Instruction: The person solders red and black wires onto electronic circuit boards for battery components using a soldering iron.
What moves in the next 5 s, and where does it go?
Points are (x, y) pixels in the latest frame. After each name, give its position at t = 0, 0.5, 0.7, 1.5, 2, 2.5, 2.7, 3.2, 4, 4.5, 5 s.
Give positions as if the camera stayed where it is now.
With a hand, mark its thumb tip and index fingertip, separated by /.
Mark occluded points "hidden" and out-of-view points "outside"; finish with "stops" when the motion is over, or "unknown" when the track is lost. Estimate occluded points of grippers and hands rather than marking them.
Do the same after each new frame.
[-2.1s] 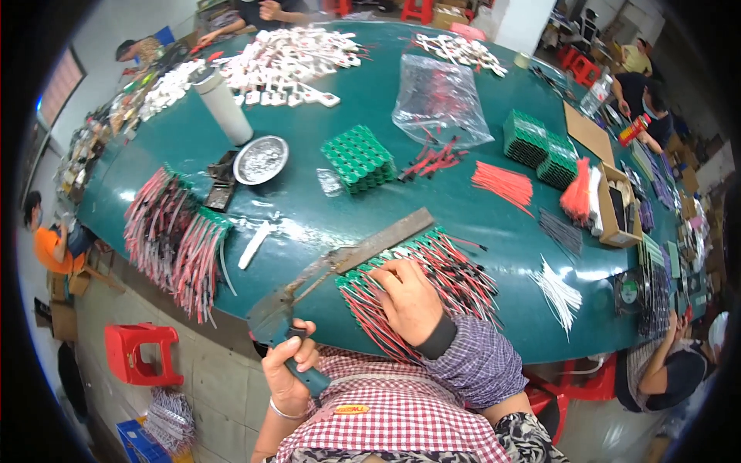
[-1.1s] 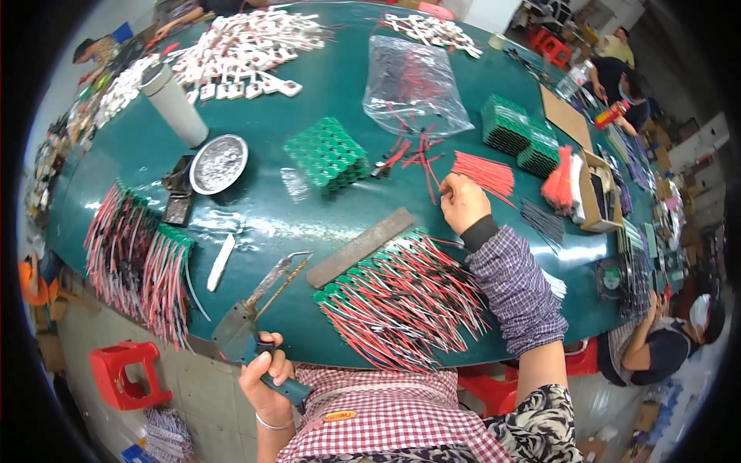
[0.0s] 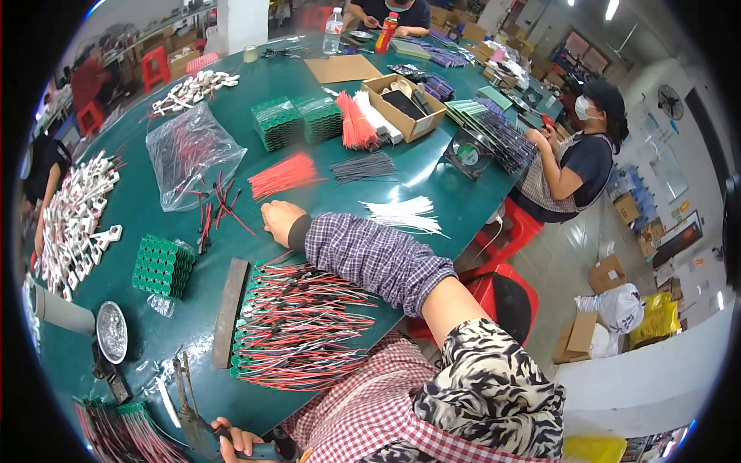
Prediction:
teal soldering gun: (197, 428) (218, 444) (226, 451) (277, 445) (277, 443) (280, 448) (279, 447) (276, 444) (282, 445) outside (233, 458)
red and black connector wire: hidden (262, 274) (254, 319) (251, 358) (250, 358) (250, 359) (250, 359) (251, 359) hidden hidden hidden
left hand: (220, 438)/(216, 425) (247, 452)/(237, 436) (254, 451)/(238, 437) (291, 442)/(276, 437) (288, 439)/(275, 437) (293, 445)/(278, 440) (292, 443)/(278, 438) (286, 439)/(275, 437) (295, 441)/(281, 437) (291, 449)/(268, 443) (261, 451)/(242, 443)
right hand: (266, 231)/(267, 219) (259, 273)/(251, 268) (254, 320)/(245, 319) (254, 353)/(239, 354) unknown

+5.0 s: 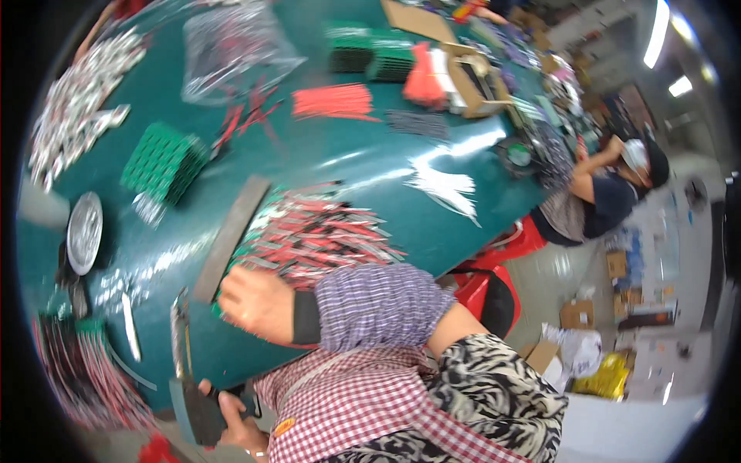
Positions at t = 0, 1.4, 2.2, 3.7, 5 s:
teal soldering gun: (192, 403) (149, 362) (196, 403) (239, 401) (240, 404)
red and black connector wire: (266, 125) (254, 111) (289, 239) (230, 324) hidden
left hand: (224, 399)/(205, 387) (191, 364)/(175, 349) (227, 395)/(198, 386) (259, 401)/(248, 398) (259, 403)/(246, 399)
right hand: (238, 315)/(232, 304) (252, 151)/(251, 146) (292, 234)/(277, 227) (241, 308)/(228, 307) unknown

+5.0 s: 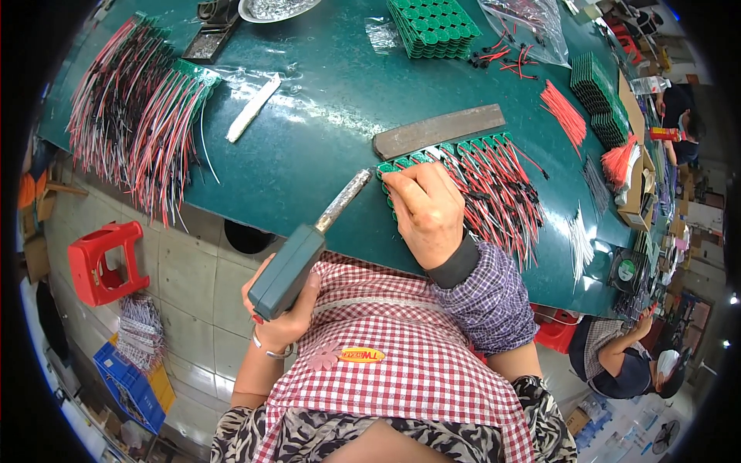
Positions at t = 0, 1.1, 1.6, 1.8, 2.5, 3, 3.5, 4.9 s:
teal soldering gun: (291, 266) (290, 263) (299, 262) (287, 268) (256, 268) (269, 272) (290, 270) (223, 266)
green circuit board panel with wires: (494, 183) (494, 183) (494, 183) (494, 183) (494, 183) (471, 180) (506, 200) (450, 191)
left hand: (313, 280)/(303, 266) (316, 273)/(306, 261) (320, 276)/(313, 264) (316, 279)/(307, 266) (300, 281)/(278, 247) (315, 287)/(293, 254) (336, 288)/(312, 250) (275, 272)/(234, 240)

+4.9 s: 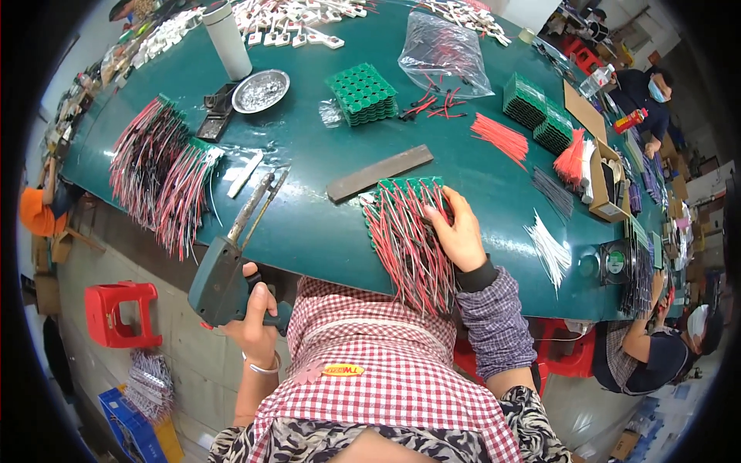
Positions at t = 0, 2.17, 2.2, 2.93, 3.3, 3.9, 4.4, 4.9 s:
teal soldering gun: (220, 278) (299, 206) (299, 206) (297, 205) (300, 207) (300, 210) (290, 214) (286, 213)
green circuit board panel with wires: (411, 229) (386, 230) (386, 230) (388, 236) (391, 236) (389, 236) stops
left hand: (258, 286)/(230, 261) (336, 226)/(317, 202) (335, 227)/(316, 203) (334, 223)/(316, 202) (335, 226)/(316, 203) (337, 228)/(318, 206) (326, 229)/(312, 211) (322, 232)/(307, 211)
right hand: (429, 207)/(443, 187) (372, 265)/(384, 235) (372, 268)/(384, 237) (393, 256)/(415, 221) (392, 271)/(402, 239) (390, 272)/(402, 230) (379, 270)/(381, 227) (380, 276)/(380, 235)

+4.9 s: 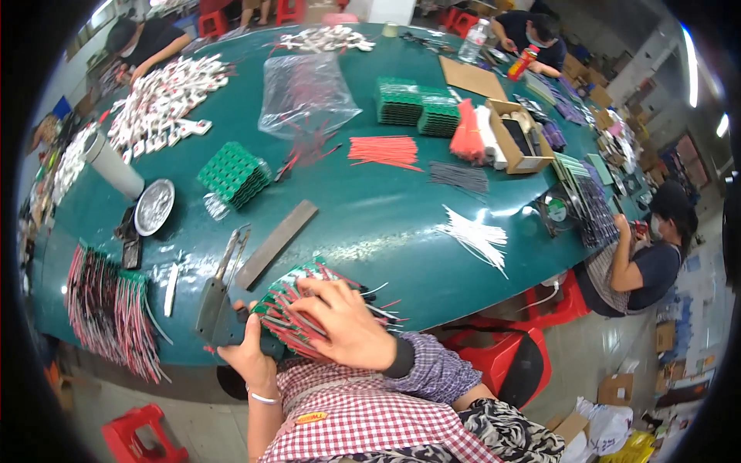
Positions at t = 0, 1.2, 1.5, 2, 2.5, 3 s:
teal soldering gun: (217, 310) (221, 311) (219, 315) (216, 318) (213, 319) (196, 337)
green circuit board panel with wires: (307, 304) (371, 250) (371, 250) (371, 250) (371, 250) hidden
green circuit board panel with wires: hidden (301, 309) (293, 316) (292, 318) (288, 319) (367, 262)
left hand: (252, 316)/(233, 302) (257, 312)/(234, 301) (257, 315)/(232, 303) (254, 315)/(224, 305) (249, 318)/(225, 305) (240, 338)/(204, 314)
right hand: (315, 337)/(295, 304) (300, 348)/(279, 327) (314, 325)/(305, 289) (315, 344)/(302, 323) (313, 365)/(296, 344) (384, 252)/(392, 213)

